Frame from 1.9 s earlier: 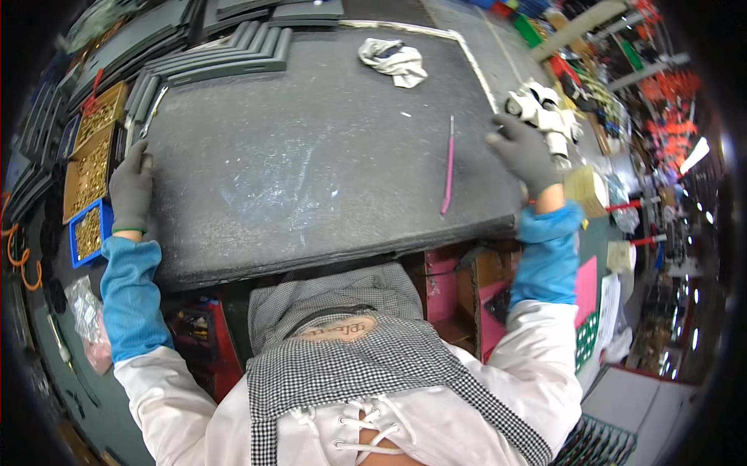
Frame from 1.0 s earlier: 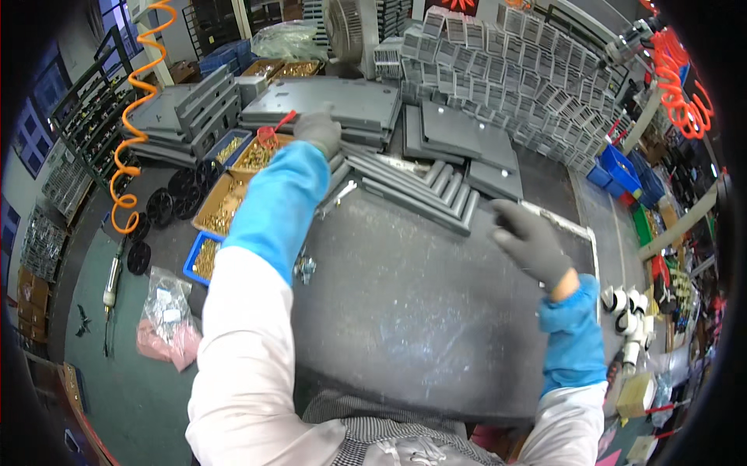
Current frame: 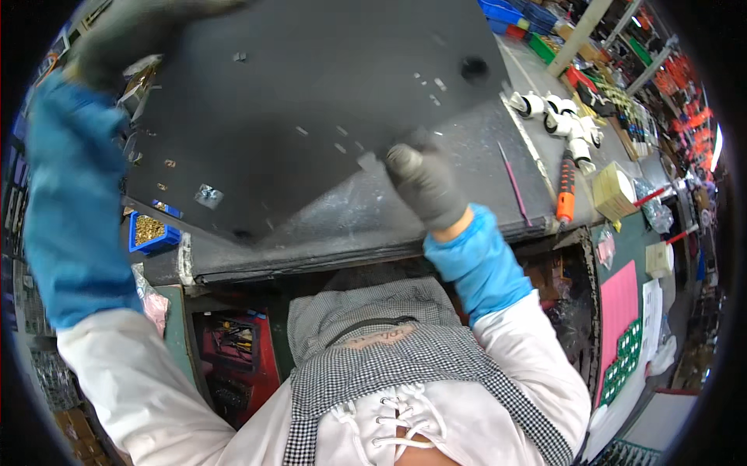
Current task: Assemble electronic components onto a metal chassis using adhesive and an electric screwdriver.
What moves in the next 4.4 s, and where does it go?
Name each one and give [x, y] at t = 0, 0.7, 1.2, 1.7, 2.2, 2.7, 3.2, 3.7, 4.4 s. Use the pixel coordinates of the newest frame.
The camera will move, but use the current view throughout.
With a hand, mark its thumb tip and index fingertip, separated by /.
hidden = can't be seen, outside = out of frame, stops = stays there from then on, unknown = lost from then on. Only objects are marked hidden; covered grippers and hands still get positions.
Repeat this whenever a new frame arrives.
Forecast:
gray metal chassis plate: [309, 105] [394, 179] [391, 169] stops
cardboard box holding white paste tub: [615, 191] [615, 191] [615, 191] [612, 193] [559, 113] [464, 81] [403, 63] stops
red-handled brush: [652, 196] [652, 196] [652, 196] [651, 200] [608, 112] [501, 60] [438, 38] [491, 30] [500, 29]
white rag: [421, 86] [421, 86] [421, 86] [421, 86] [421, 86] [412, 87] [353, 71] stops
left hand: outside [274, 218]/[267, 210] [266, 193]/[265, 184] [253, 201]/[247, 190] [310, 135]/[311, 111] [413, 105]/[420, 98] [271, 163]/[264, 141] [344, 95]/[333, 52] [389, 96]/[374, 42]
right hand: [391, 150]/[374, 113] [447, 216]/[422, 216] [627, 221]/[637, 209] [623, 217]/[629, 209] [570, 137]/[580, 131] [473, 97]/[483, 94] [433, 81]/[433, 55] [477, 22]/outside [471, 26]/[464, 23]

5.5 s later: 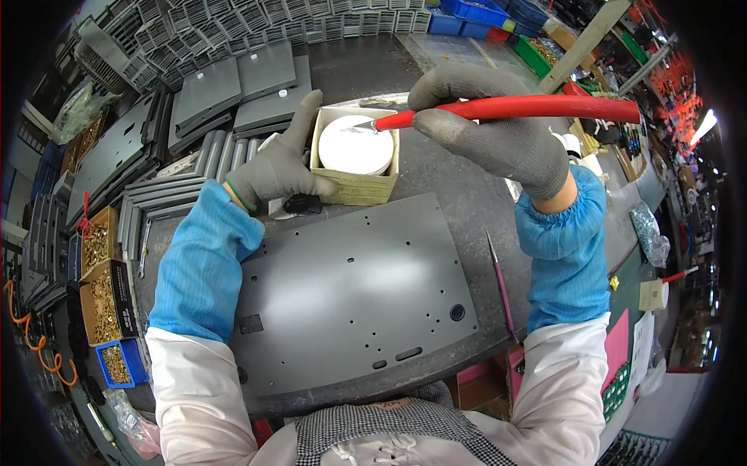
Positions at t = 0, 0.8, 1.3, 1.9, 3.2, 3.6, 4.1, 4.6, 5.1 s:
gray metal chassis plate: [356, 291] [356, 291] [356, 291] [327, 281] [338, 271] stops
red-handled brush: [502, 108] [423, 87] [424, 108] [440, 306] [376, 357] [358, 344] [327, 341] [372, 340] [394, 330]
left hand: [333, 194]/[314, 95] [340, 195]/[310, 106] [339, 201]/[303, 113] [230, 373]/[219, 351] stops
right hand: [427, 120]/[421, 109] [369, 128]/[371, 122] [364, 135]/[373, 125] [388, 268]/[371, 262] [317, 373]/[330, 354] [292, 380]/[306, 364] [271, 378]/[283, 363] [315, 358]/[331, 344] [334, 347]/[345, 334]

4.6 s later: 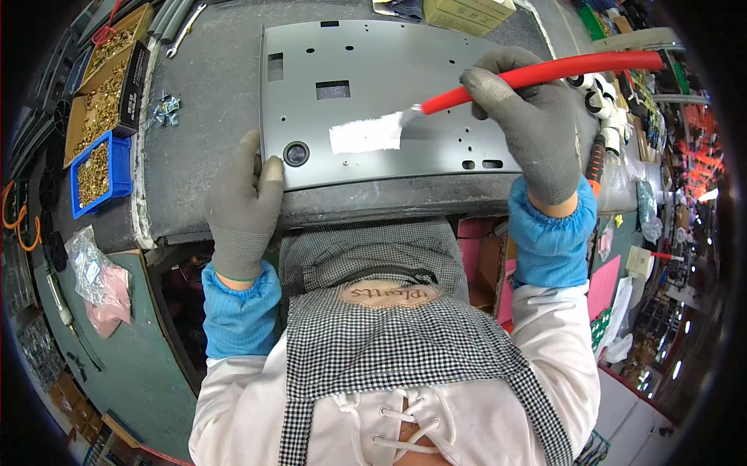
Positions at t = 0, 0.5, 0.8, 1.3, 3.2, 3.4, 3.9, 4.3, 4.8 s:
red-handled brush: [531, 76] [554, 87] [511, 86] [647, 39] outside stops
white caster wheel: [579, 88] [579, 88] [579, 88] [579, 88] [579, 88] [579, 88] [579, 88] [540, 50] [543, 62]
white caster wheel: hidden hidden hidden hidden [606, 138] [605, 130] [584, 95] [580, 88] [561, 65]
white caster wheel: [599, 109] [599, 109] [599, 109] [599, 109] [599, 109] [592, 105] [561, 61] [542, 34] [549, 34]
white caster wheel: hidden hidden hidden hidden [604, 96] [600, 90] [544, 29] [497, 8] [533, 8]
white caster wheel: hidden hidden hidden hidden [595, 128] [589, 124] [546, 43] stops
white caster wheel: [608, 109] [608, 109] [608, 109] [608, 109] [608, 109] [608, 109] [608, 109] [608, 109] [572, 52]
left hand: [268, 165]/[255, 136] [268, 165]/[255, 135] [266, 166]/[250, 136] [266, 169]/[254, 138] [605, 110]/[605, 85] [601, 105]/[598, 81] [552, 41]/[540, 10] [512, 20]/outside [573, 111]/[580, 93]
right hand: [468, 79]/[470, 86] [487, 78]/[481, 83] [425, 107]/[425, 102] [641, 36]/[635, 12] [610, 154]/[624, 128] [611, 143]/[621, 121] [588, 80]/[588, 61] [560, 62]/[559, 38] [566, 60]/[569, 42]

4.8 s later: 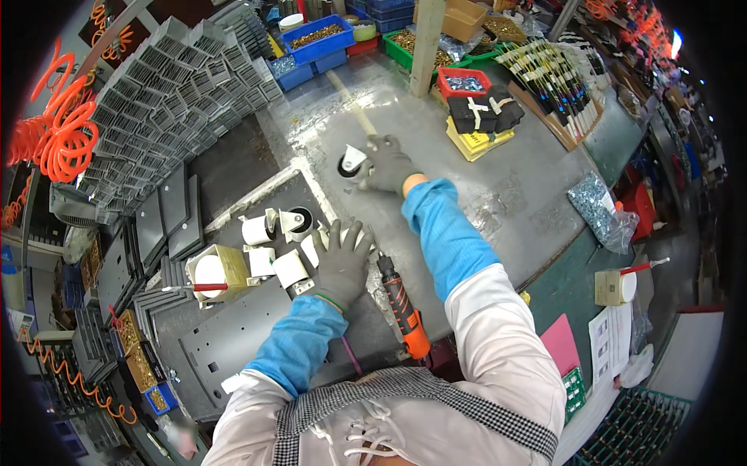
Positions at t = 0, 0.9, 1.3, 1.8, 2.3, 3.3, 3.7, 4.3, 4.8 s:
pink rectangular pad: hidden hidden hidden hidden hidden [505, 328] [479, 376] [261, 408] [233, 391]
white caster wheel: [292, 271] [242, 280] [252, 286] stops
white caster wheel: [317, 246] [268, 248] [249, 248] [249, 248] hidden hidden hidden hidden hidden
white caster wheel: [294, 223] [235, 224] [209, 267] hidden hidden hidden hidden hidden hidden
white caster wheel: [258, 228] [219, 241] hidden hidden hidden hidden hidden hidden hidden
white caster wheel: [381, 148] [276, 205] [276, 205] [276, 205] hidden hidden hidden hidden hidden
left hand: [368, 263]/[369, 235] [281, 252]/[265, 224] [316, 346]/[316, 318] [191, 393]/[187, 384] [203, 380]/[198, 370] [286, 406]/[281, 390] [307, 416]/[305, 398] [260, 419]/[263, 397] [227, 396]/[214, 382]
right hand: [364, 183]/[364, 148] [350, 202]/[349, 189] [386, 265]/[394, 243] [310, 333]/[315, 305] [297, 368]/[308, 358] [500, 343]/[504, 339] [481, 392]/[482, 383] [265, 425]/[262, 410] [238, 393]/[240, 389]

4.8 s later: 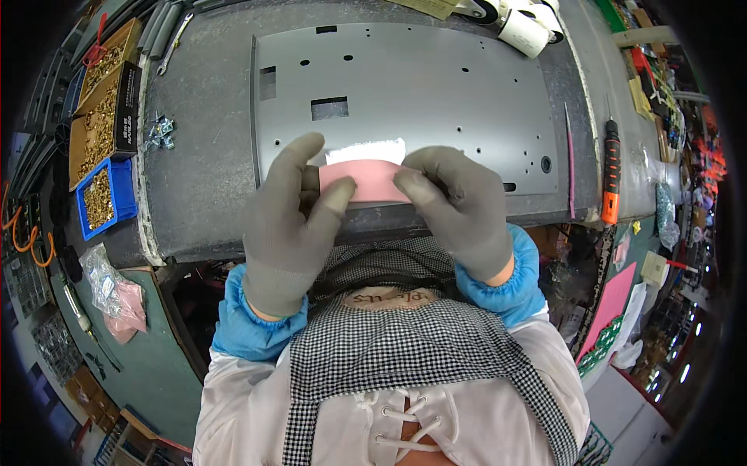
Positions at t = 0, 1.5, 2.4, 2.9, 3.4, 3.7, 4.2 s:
pink-handled pick tool: [571, 161] [566, 142] [478, 156] [415, 100] [579, 155] [572, 164] [573, 161]
pink rectangular pad: [364, 182] [364, 167] [362, 165] [354, 162] stops
left hand: [344, 191]/[319, 145] [376, 219]/[351, 165] [370, 218]/[337, 172] [369, 212]/[340, 167] [359, 216]/[322, 160] [385, 221]/[340, 159] [512, 260]/[515, 201]
right hand: [404, 185]/[408, 178] [572, 149]/[579, 133] [409, 166]/[399, 164] [366, 156]/[362, 152] [581, 145]/[575, 130] [579, 161]/[575, 140] [603, 336]/[628, 319]

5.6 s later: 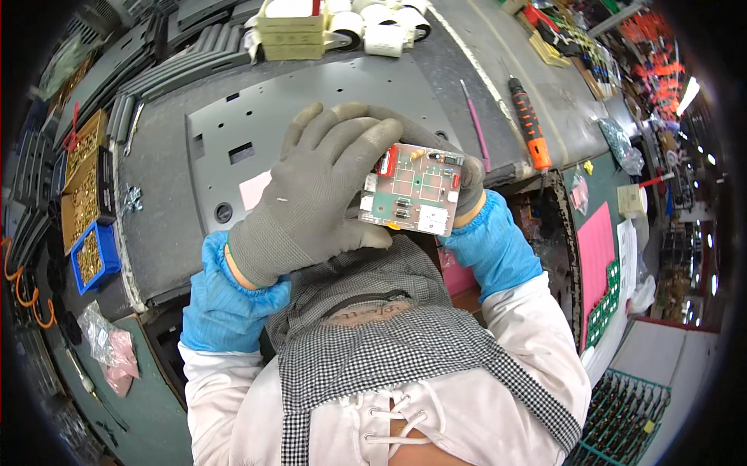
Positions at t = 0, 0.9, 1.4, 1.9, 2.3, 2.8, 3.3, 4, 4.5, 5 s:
orange and black electric screwdriver: [529, 123] [529, 123] [529, 123] [529, 123] [529, 123] [529, 123] [529, 123] [522, 131] [512, 118] [580, 147]
small circuit board: [412, 189] [226, 175] [260, 160] [277, 193] [278, 192] [285, 186] stops
left hand: [385, 246]/[394, 125] [239, 207]/[196, 155] [268, 206]/[223, 134] [273, 239]/[245, 156] [275, 237]/[246, 159] [280, 230]/[250, 155] [203, 197]/[169, 154] [106, 212]/[103, 205] [104, 272]/[95, 271] [86, 251]/[81, 249]
right hand: [485, 161]/[367, 113] [364, 119]/[364, 82] [286, 187]/[265, 124] [301, 219]/[283, 164] [300, 221]/[283, 165] [305, 214]/[291, 159] [579, 138]/[580, 108] [531, 112]/[515, 102] [521, 104]/[510, 93] [588, 86]/[580, 61]

